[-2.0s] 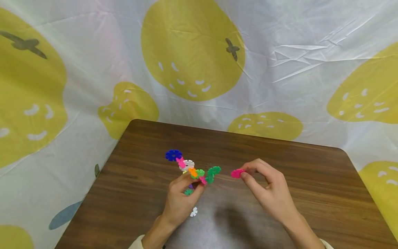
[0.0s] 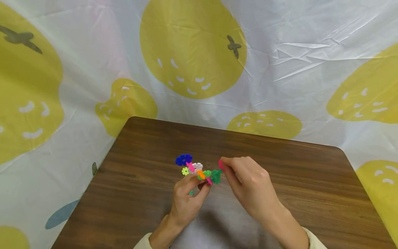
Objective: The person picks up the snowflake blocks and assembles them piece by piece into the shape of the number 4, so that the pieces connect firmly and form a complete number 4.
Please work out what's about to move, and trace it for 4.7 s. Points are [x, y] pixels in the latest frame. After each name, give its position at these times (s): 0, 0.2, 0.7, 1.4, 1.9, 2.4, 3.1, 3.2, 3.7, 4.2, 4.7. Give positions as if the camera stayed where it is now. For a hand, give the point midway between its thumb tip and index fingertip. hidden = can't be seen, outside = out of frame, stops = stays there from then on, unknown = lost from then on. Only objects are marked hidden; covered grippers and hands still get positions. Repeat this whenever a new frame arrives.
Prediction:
multicolored snowflake block assembly: [201, 175] [201, 176] [202, 176] [198, 181] [192, 177] [181, 172] [181, 171] [181, 170] [182, 172] stops
pink snowflake block: [221, 164] [220, 164] [221, 163] [219, 163] [216, 164] [206, 163] [207, 163] [207, 163] [208, 165] stops
left hand: [212, 179] [213, 179] [212, 179] [213, 172] [211, 171] [202, 167] [203, 168] stops
right hand: [222, 162] [222, 163] [223, 162] [222, 161] [215, 165] [235, 150] [231, 163] [228, 164] [219, 165] [211, 162] [211, 166]

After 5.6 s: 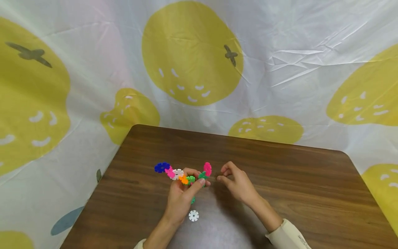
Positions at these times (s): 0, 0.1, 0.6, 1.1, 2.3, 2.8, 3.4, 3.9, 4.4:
pink snowflake block: [208, 169] [207, 169] [206, 169] [208, 171] [214, 176] [215, 176] [212, 176] [208, 175] [207, 174]
brown snowflake block: [220, 174] [220, 173] [227, 169] [232, 166] [220, 167] [219, 168] [216, 168] [213, 167] [212, 167]
right hand: [221, 172] [221, 171] [228, 167] [234, 163] [226, 166] [224, 167] [220, 167] [230, 163] [230, 174]

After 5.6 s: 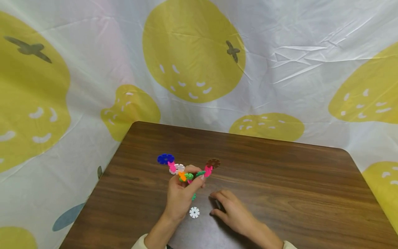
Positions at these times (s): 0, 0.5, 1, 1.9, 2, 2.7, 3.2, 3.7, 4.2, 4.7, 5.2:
multicolored snowflake block assembly: [182, 176] [183, 177] [185, 177] [182, 177] [183, 176] [183, 178] [185, 180] [187, 181] [190, 182] stops
pink snowflake block: [208, 171] [209, 171] [210, 172] [208, 172] [208, 172] [206, 176] [207, 178] [208, 178] [211, 179] stops
brown snowflake block: [213, 163] [214, 163] [215, 164] [213, 164] [212, 164] [210, 168] [211, 171] [213, 171] [216, 173] stops
white snowflake block: [195, 212] [195, 212] [195, 212] [205, 204] [206, 203] [217, 194] [230, 182] [238, 174] [235, 170] [229, 165] [224, 164]
left hand: [206, 173] [207, 173] [208, 174] [206, 174] [206, 174] [209, 173] [209, 175] [210, 175] [214, 177] stops
right hand: [212, 198] [202, 204] [196, 206] [208, 201] [209, 200] [220, 191] [232, 179] [240, 171] [236, 166] [231, 160] [226, 161]

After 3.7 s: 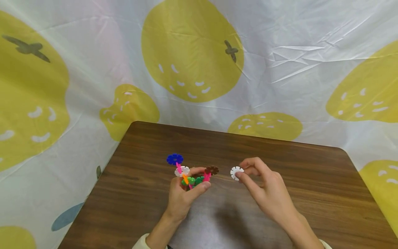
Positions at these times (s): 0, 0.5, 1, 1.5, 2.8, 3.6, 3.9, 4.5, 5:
multicolored snowflake block assembly: [186, 180] [189, 181] [191, 182] [192, 182] [178, 174] [175, 174] [173, 181] stops
pink snowflake block: [207, 177] [210, 178] [211, 178] [212, 176] [197, 169] [195, 169] [196, 170] [195, 172] [197, 174]
brown snowflake block: [212, 170] [215, 172] [217, 172] [217, 170] [199, 162] [197, 162] [196, 163] [196, 163] [198, 166]
white snowflake block: [237, 173] [234, 169] [228, 164] [224, 163] [204, 155] [200, 155] [200, 155] [200, 156] [204, 158]
left hand: [209, 174] [212, 176] [214, 176] [215, 175] [200, 168] stops
right hand: [238, 170] [235, 165] [230, 159] [225, 160] [226, 153] [226, 170] [224, 175] [221, 179] [214, 190]

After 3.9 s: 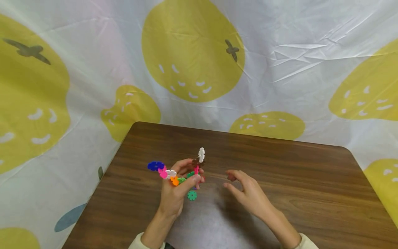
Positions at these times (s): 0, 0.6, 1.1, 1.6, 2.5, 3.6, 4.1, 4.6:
multicolored snowflake block assembly: [175, 181] [172, 180] [174, 180] [175, 180] [172, 179] [181, 180] [184, 182] [186, 183]
pink snowflake block: [197, 170] [196, 173] [199, 175] [198, 175] [195, 174] [204, 178] [207, 180] [209, 183]
brown snowflake block: [198, 163] [197, 164] [200, 166] [198, 166] [197, 165] [206, 170] [210, 172] [213, 175]
white snowflake block: [201, 155] [202, 156] [205, 159] [203, 160] [200, 159] [211, 163] [216, 166] [219, 168]
green snowflake block: [192, 196] [192, 196] [192, 196] [192, 196] [203, 190] [239, 159] [237, 158] [230, 157]
left hand: [199, 167] [197, 166] [199, 168] [198, 168] [196, 166] [205, 171] [208, 174] [209, 175]
right hand: [226, 175] [223, 179] [216, 190] [201, 192] [207, 184] [239, 156] [238, 154] [232, 155]

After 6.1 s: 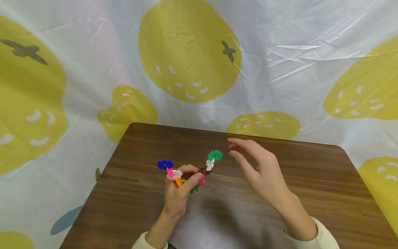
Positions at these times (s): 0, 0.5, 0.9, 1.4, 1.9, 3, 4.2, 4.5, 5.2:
red snowflake block: hidden hidden hidden hidden hidden hidden [213, 173] [223, 171] [231, 170]
right hand: [231, 147] [240, 156] [231, 170] [221, 180] [211, 179] [199, 174] [217, 172] [222, 170] [229, 167]

